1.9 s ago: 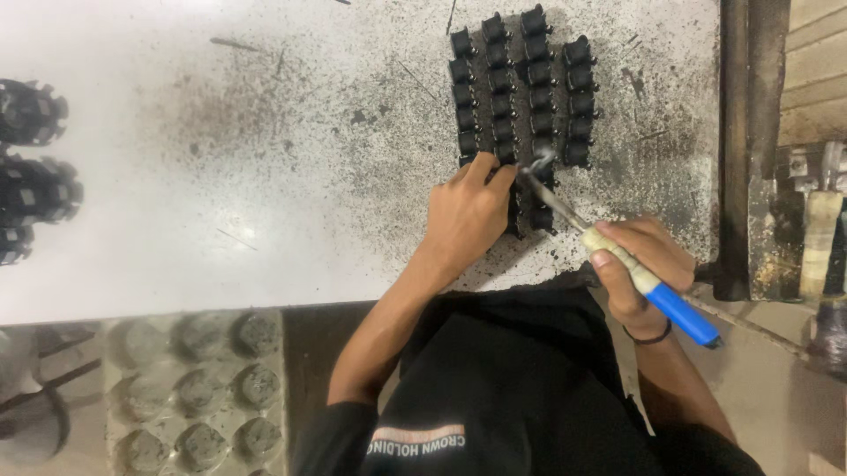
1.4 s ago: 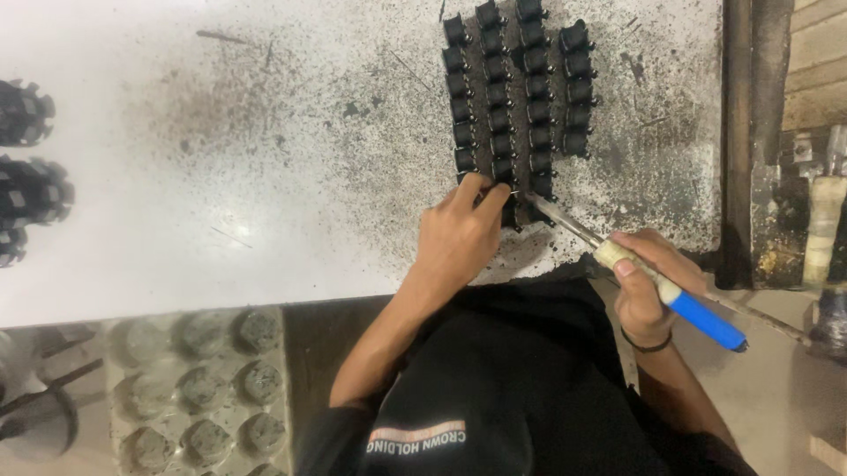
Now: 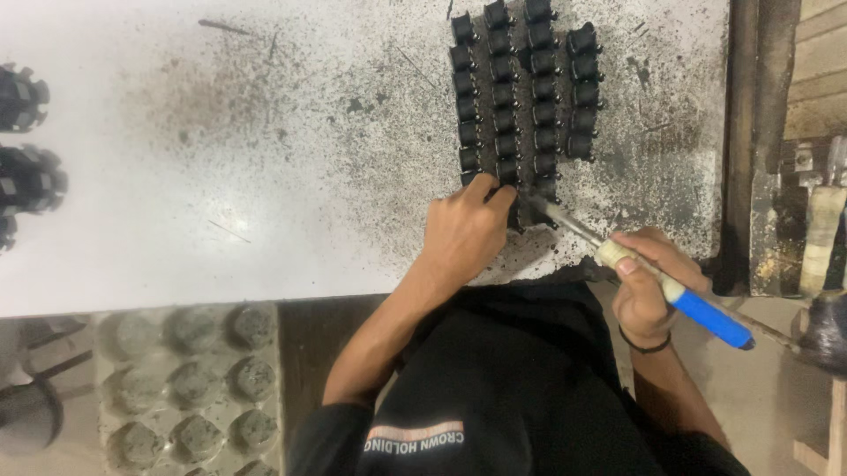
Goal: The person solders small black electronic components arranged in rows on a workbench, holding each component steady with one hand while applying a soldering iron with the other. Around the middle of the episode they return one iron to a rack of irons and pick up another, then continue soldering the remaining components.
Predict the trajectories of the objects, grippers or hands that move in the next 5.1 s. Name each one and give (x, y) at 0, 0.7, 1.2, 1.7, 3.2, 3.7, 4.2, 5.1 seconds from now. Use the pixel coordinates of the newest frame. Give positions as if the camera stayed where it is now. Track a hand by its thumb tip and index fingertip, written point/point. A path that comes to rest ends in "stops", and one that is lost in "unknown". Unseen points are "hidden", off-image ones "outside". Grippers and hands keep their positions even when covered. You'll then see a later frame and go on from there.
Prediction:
soldering iron with blue and cream handle: (641, 271) (674, 261) (634, 295) (635, 293) (714, 261) (668, 290) (667, 292) (672, 297)
left hand: (496, 207)/(510, 192) (501, 202)/(506, 193) (503, 230)/(510, 214) (505, 237)/(516, 215) (479, 239)/(497, 228) (523, 233)/(544, 210) (533, 235)/(548, 214) (526, 224)/(543, 213)
right hand: (633, 261)/(624, 236) (667, 261)/(652, 233) (629, 288)/(623, 262) (628, 286)/(618, 260) (729, 270)/(701, 245) (653, 272)/(642, 262) stops

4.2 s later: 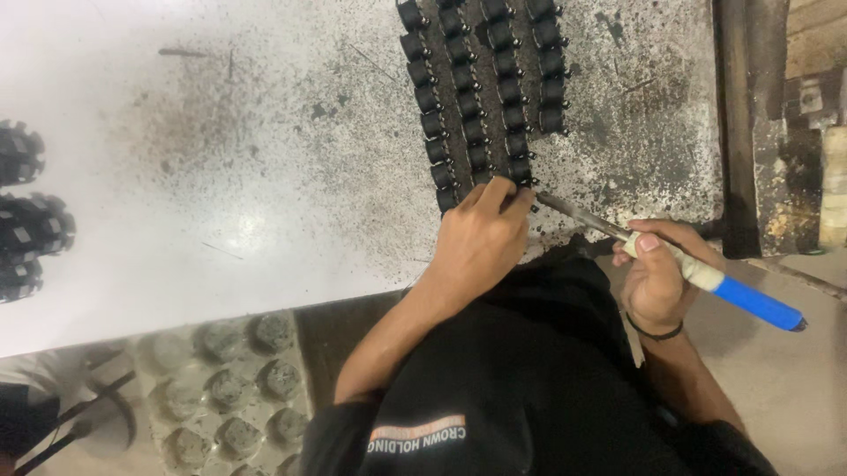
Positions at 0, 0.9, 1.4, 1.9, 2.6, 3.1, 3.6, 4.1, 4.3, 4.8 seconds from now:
soldering iron with blue and cream handle: (671, 259) (675, 264) (697, 266) (662, 224) (656, 226) (662, 222) (659, 224) (685, 220) (663, 209) (649, 206)
left hand: (518, 216)/(530, 192) (510, 205)/(526, 191) (520, 204)/(527, 192) (505, 182)/(529, 153) (511, 187)/(522, 167) (511, 178)/(521, 165) (511, 177)/(521, 165) (514, 181)/(517, 168) (499, 180)/(507, 156) (504, 154)/(516, 138)
right hand: (651, 238)/(637, 229) (650, 243)/(642, 230) (670, 241)/(665, 226) (650, 210)/(643, 194) (639, 210)/(629, 198) (645, 208)/(636, 196) (646, 207)/(635, 195) (667, 202)/(654, 189) (650, 191)/(645, 178) (635, 189)/(626, 174)

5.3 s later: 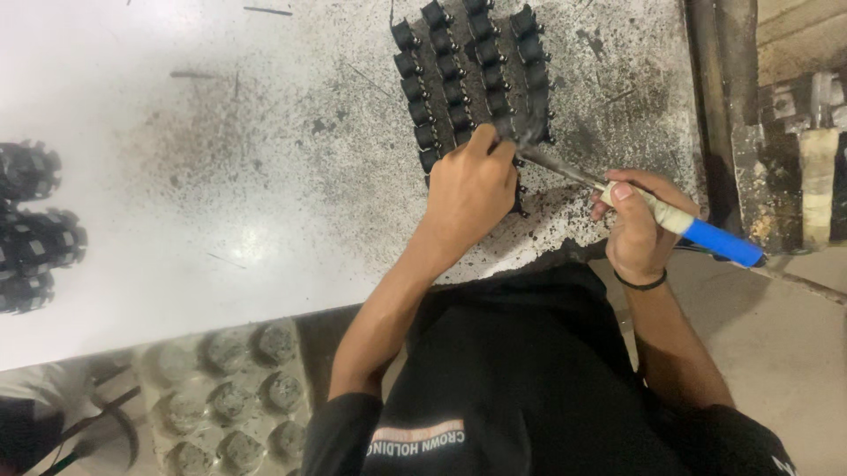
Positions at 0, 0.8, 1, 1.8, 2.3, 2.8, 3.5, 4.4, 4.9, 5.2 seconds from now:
soldering iron with blue and cream handle: (641, 204) (645, 205) (645, 204) (657, 199) (623, 204) (632, 191) (633, 190) (669, 166) (640, 154) (641, 145)
left hand: (503, 163)/(509, 154) (499, 163)/(508, 146) (500, 159)/(508, 147) (496, 169)/(512, 152) (488, 144)/(503, 124) (495, 134)/(501, 131) (494, 137)/(505, 127) (509, 128)/(517, 114) (486, 119)/(499, 96) (496, 108)/(500, 100)
right hand: (625, 188)/(614, 177) (630, 189)/(621, 179) (627, 188)/(618, 179) (640, 181)/(632, 168) (596, 186)/(601, 168) (610, 170)/(603, 158) (617, 170)/(612, 156) (642, 141)/(637, 130) (613, 132)/(607, 121) (616, 125)/(607, 116)

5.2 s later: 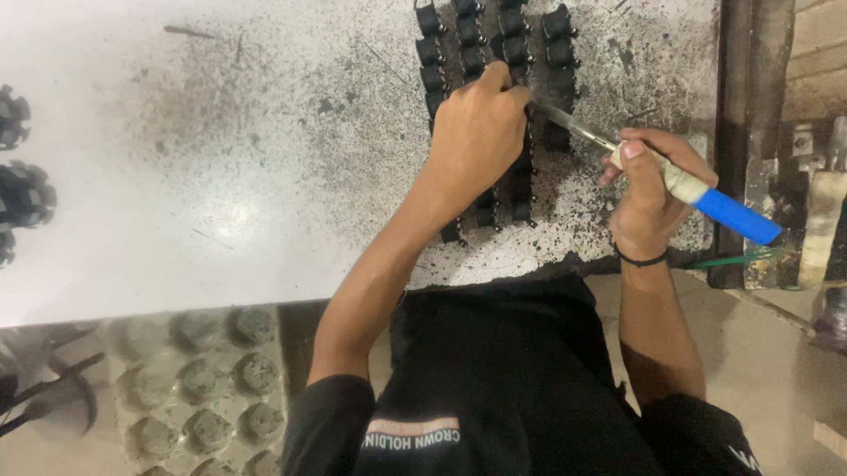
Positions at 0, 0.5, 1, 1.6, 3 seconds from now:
soldering iron with blue and cream handle: (658, 169) (666, 173) (659, 173) (669, 173) (656, 144)
left hand: (514, 111)/(519, 103) (513, 115)/(523, 104) (512, 116)/(524, 104) (512, 111)/(520, 98) (513, 88)/(513, 82)
right hand: (636, 145)/(627, 134) (644, 146)/(634, 137) (644, 147)/(636, 136) (658, 147)/(649, 136) (643, 112)/(626, 102)

